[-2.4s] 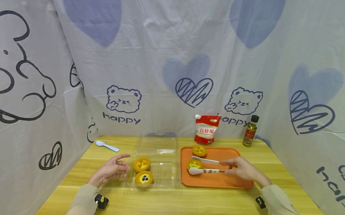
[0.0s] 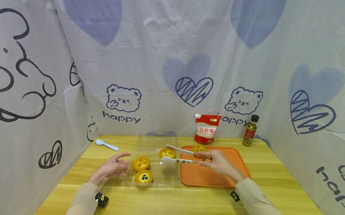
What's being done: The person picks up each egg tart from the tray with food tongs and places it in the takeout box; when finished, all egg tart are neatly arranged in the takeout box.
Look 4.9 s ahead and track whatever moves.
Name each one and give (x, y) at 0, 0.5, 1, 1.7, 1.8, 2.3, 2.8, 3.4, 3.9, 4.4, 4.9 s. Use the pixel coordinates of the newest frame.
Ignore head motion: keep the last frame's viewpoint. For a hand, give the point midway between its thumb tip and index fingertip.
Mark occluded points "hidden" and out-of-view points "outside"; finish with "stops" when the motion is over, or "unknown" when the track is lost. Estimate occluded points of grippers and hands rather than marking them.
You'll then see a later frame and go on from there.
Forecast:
white food tongs: (185, 157) (178, 160) (175, 161) (173, 162) (173, 162) (173, 161) (173, 161) (178, 159) (190, 154) (201, 154) (208, 153)
yellow fruit egg tart: (167, 155) (161, 159) (159, 162) stops
right hand: (194, 156) (187, 158) (183, 158) (180, 158) (180, 158) (181, 158) (181, 158) (186, 156) (196, 155) (206, 153) (213, 153)

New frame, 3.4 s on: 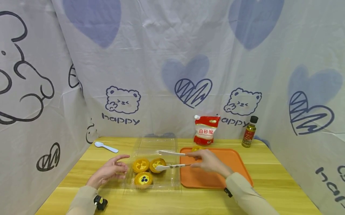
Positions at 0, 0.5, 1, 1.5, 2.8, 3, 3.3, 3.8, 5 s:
white food tongs: (178, 160) (190, 156) (201, 155) (208, 154) (216, 155) (215, 155) (214, 155) (214, 155) (204, 154)
orange fruit egg tart: (198, 150) (198, 150) (198, 150) (198, 150) (198, 150) (199, 152) (199, 151) (198, 151) (186, 149)
right hand: (186, 158) (196, 156) (205, 154) (213, 154) (219, 154) (218, 154) (218, 154) (218, 155) (210, 153)

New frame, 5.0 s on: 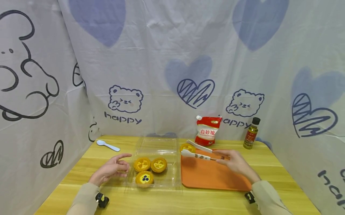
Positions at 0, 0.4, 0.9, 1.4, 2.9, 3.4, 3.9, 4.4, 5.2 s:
white food tongs: (205, 154) (201, 155) (195, 157) (189, 161) (184, 168) (185, 167) (185, 168) (187, 167) (196, 164)
orange fruit egg tart: (188, 149) (183, 152) (177, 155) (171, 161) (167, 175) stops
right hand: (211, 154) (207, 155) (203, 156) (197, 160) (191, 163) (191, 162) (192, 163) (195, 163) (203, 162)

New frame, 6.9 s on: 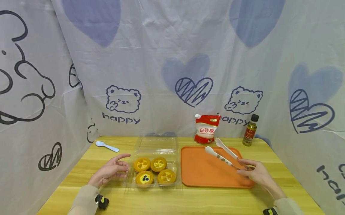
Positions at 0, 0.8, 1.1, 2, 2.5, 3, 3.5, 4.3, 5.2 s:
white food tongs: (227, 157) (244, 157) (251, 157) (257, 162) (258, 165) stops
right hand: (232, 162) (246, 161) (251, 161) (257, 163) (256, 167) (259, 170) (259, 171) (255, 167) (219, 163)

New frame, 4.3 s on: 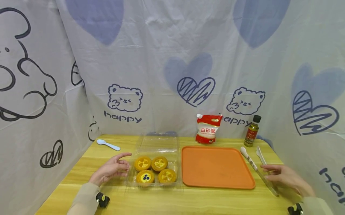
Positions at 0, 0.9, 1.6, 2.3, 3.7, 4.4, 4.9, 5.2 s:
clear plastic takeout box: (156, 165) (156, 165) (156, 165) (156, 165) (157, 159) stops
left hand: (132, 157) (131, 156) (133, 149) (133, 142) (137, 138) stops
right hand: (257, 168) (220, 163) (198, 158) (182, 150) (179, 143) (180, 139) stops

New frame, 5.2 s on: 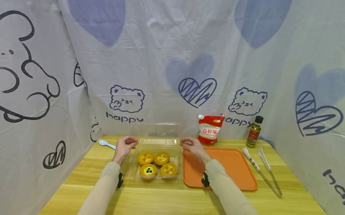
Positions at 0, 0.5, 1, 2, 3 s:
left hand: (138, 140) (137, 142) (136, 144) (135, 156) (133, 160)
right hand: (180, 141) (180, 142) (179, 145) (179, 158) (179, 162)

